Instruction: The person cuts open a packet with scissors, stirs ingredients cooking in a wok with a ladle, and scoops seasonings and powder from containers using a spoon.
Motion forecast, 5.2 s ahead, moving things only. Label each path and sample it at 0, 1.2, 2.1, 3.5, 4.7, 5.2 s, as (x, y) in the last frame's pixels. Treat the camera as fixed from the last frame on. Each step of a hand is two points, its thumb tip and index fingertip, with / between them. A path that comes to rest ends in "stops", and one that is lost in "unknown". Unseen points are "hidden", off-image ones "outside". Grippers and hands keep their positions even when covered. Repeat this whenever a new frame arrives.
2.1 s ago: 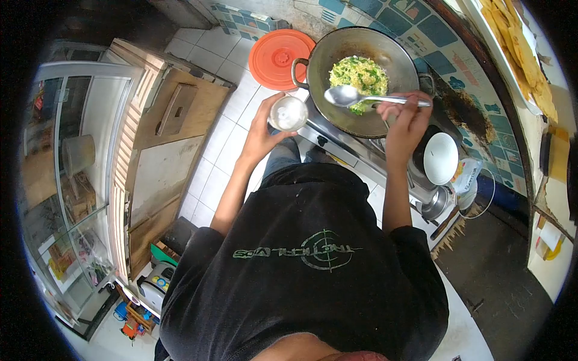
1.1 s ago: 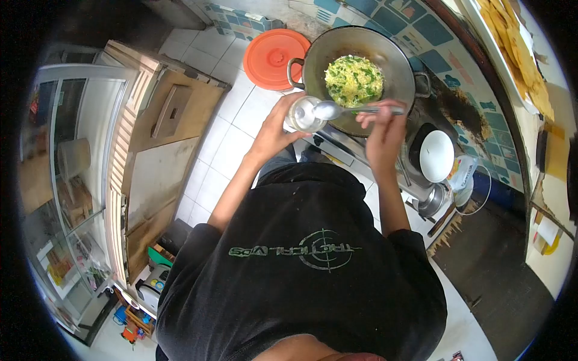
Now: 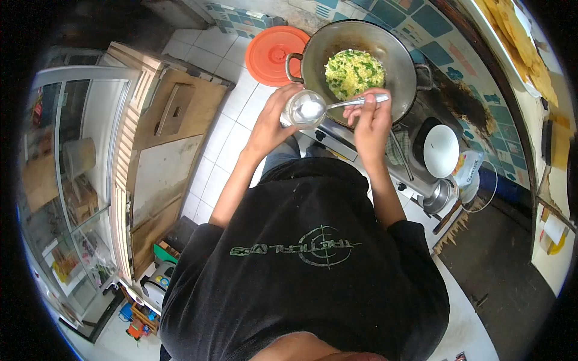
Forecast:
small clear seasoning jar: (304, 110) (318, 105) (303, 107) (265, 81) (334, 106) (351, 118)
long metal spoon: (341, 104) (344, 109) (388, 114) (373, 103) (358, 118) (375, 128)
left hand: (301, 125)/(300, 87) (317, 124)/(316, 83) (307, 127)/(300, 87) (263, 102)/(268, 62) (324, 125)/(342, 86) (336, 129)/(358, 99)
right hand: (368, 95)/(362, 95) (360, 114)/(362, 108) (429, 118)/(424, 114) (389, 105)/(393, 110) (372, 138)/(376, 130) (384, 132)/(386, 127)

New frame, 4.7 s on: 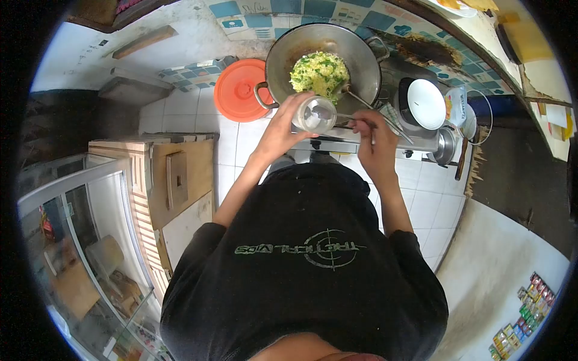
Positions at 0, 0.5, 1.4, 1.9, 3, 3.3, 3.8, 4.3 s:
small clear seasoning jar: (314, 115) (334, 118) (329, 111) (311, 107) (290, 115) (283, 119) stops
long metal spoon: (340, 116) (357, 116) (353, 105) (370, 86) (357, 62) stops
left hand: (314, 135)/(313, 94) (325, 133)/(332, 98) (324, 128)/(327, 90) (319, 126)/(305, 90) (301, 134)/(281, 99) (294, 137)/(273, 102) stops
right hand: (359, 126)/(358, 118) (366, 116)/(366, 111) (368, 96)/(366, 94) (406, 77)/(400, 77) (363, 56)/(363, 54) (359, 56)/(358, 55) (361, 60)/(360, 57) (362, 59)/(362, 58)

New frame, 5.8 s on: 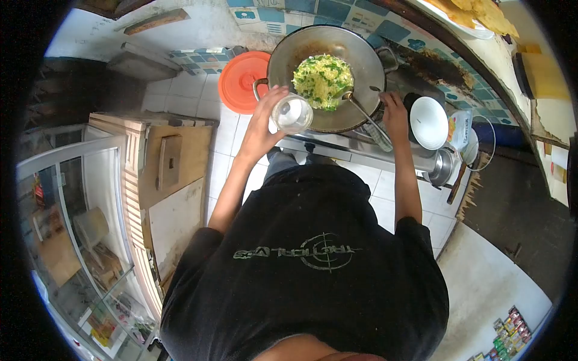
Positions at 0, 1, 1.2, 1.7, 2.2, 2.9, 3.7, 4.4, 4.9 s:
small clear seasoning jar: (292, 114) (301, 93) (311, 96) (312, 100) (310, 102) (292, 103) (269, 117) (263, 122) (268, 119)
long metal spoon: (380, 91) (400, 99) (371, 112) (336, 103) (333, 108) (388, 86) (366, 77) (358, 76) (373, 75)
left hand: (292, 128)/(286, 92) (304, 115)/(295, 72) (309, 112)/(310, 69) (309, 114)/(310, 72) (307, 116)/(307, 74) (295, 117)/(288, 80) (276, 131)/(259, 95) (274, 136)/(251, 101) (283, 135)/(257, 99)
right hand: (387, 104)/(381, 93) (452, 116)/(440, 107) (398, 129)/(396, 119) (350, 116)/(349, 110) (342, 114)/(345, 107) (432, 85)/(422, 84) (371, 80)/(372, 74) (363, 75)/(364, 70) (394, 79)/(391, 78)

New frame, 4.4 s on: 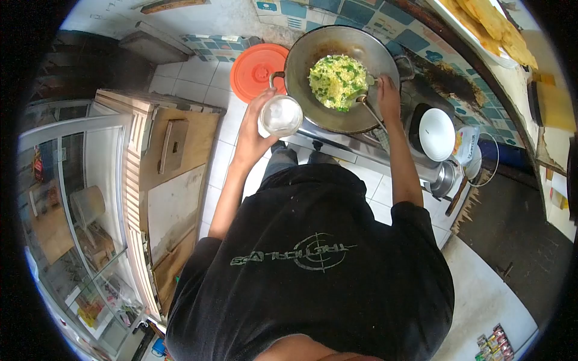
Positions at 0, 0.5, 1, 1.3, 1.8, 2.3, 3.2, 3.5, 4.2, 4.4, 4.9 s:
small clear seasoning jar: (281, 116) (285, 113) (329, 114) (340, 121) (334, 120) (315, 113) (270, 127) (263, 124) (240, 111) (242, 109) (334, 129)
long metal spoon: (375, 80) (392, 82) (403, 119) (376, 127) (361, 132) (394, 110) (351, 73) (346, 76) (363, 74) (369, 79) (449, 185)
left hand: (289, 131)/(272, 93) (298, 131)/(277, 92) (333, 130)/(327, 91) (335, 131)/(341, 96) (331, 132)/(335, 97) (315, 129)/(311, 94) (283, 142)/(260, 109) (276, 138)/(251, 105) (252, 128)/(229, 91) (254, 127)/(238, 86) (337, 156)/(337, 106)
right hand: (380, 80)/(381, 75) (411, 88)/(408, 87) (440, 126)/(429, 119) (387, 136)/(392, 129) (369, 135)/(372, 129) (432, 104)/(421, 103) (351, 69)/(352, 67) (349, 75)/(348, 71) (382, 78)/(379, 75) (394, 90)/(390, 89) (471, 209)/(466, 201)

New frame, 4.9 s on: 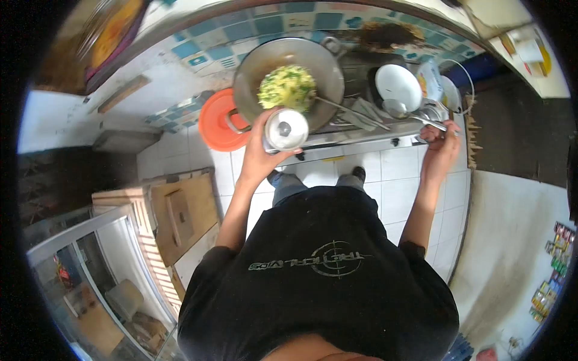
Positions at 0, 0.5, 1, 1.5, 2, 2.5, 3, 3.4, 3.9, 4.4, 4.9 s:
small clear seasoning jar: (285, 130) (495, 112) (527, 42) (510, 24) (510, 28) stops
long metal spoon: (415, 117) (479, 140) (516, 144) (540, 98) (530, 40) (528, 40) (528, 40) (536, 49) stops
golden-brown jar lid: hidden (507, 42) (507, 42) (507, 42) (507, 42) (507, 42) (509, 41) hidden (520, 26) stops
left hand: (300, 151)/(277, 110) (511, 149)/(508, 98) (540, 71)/(526, 32) (524, 48)/(510, 16) (524, 50)/(511, 14) (532, 62)/(527, 33) (518, 56)/(516, 31) unknown
right hand: (453, 127)/(444, 123) (503, 148)/(496, 146) (537, 165)/(532, 158) (560, 126)/(555, 120) unknown

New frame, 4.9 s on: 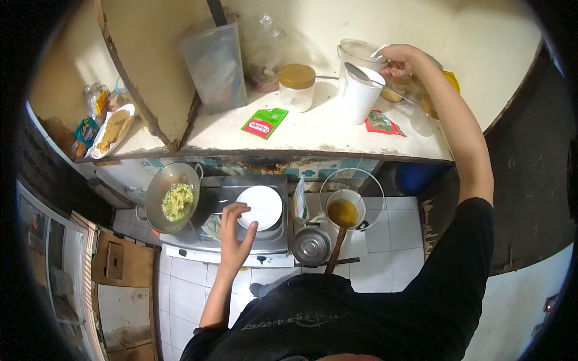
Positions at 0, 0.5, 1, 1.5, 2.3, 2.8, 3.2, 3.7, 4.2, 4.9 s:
clear plastic tub of white powder: (361, 56) (365, 45) (380, 21) (287, 94) (241, 284) (193, 300) (175, 294) (177, 275) (171, 258) (135, 229)
stained white plastic spoon: (377, 51) (383, 37) (361, 34) (291, 33) (210, 300) (155, 307) (144, 299) (154, 274) (145, 252) (118, 217)
left hand: (254, 223)/(248, 212) (251, 239)/(248, 232) (245, 244)/(243, 239) (254, 247)/(194, 186) (250, 306)/(220, 281) (196, 318)/(175, 288) (180, 304)/(150, 283) (186, 288)/(154, 264) (175, 275)/(152, 252) (134, 241)/(123, 217)
right hand: (373, 52)/(379, 63) (387, 41)/(385, 47) (416, 2)/(414, 5) (321, 43)/(311, 50) (234, 295)/(222, 287) (165, 304)/(160, 299) (157, 304)/(151, 297) (165, 276)/(161, 271) (155, 252)/(154, 247) (122, 220)/(122, 218)

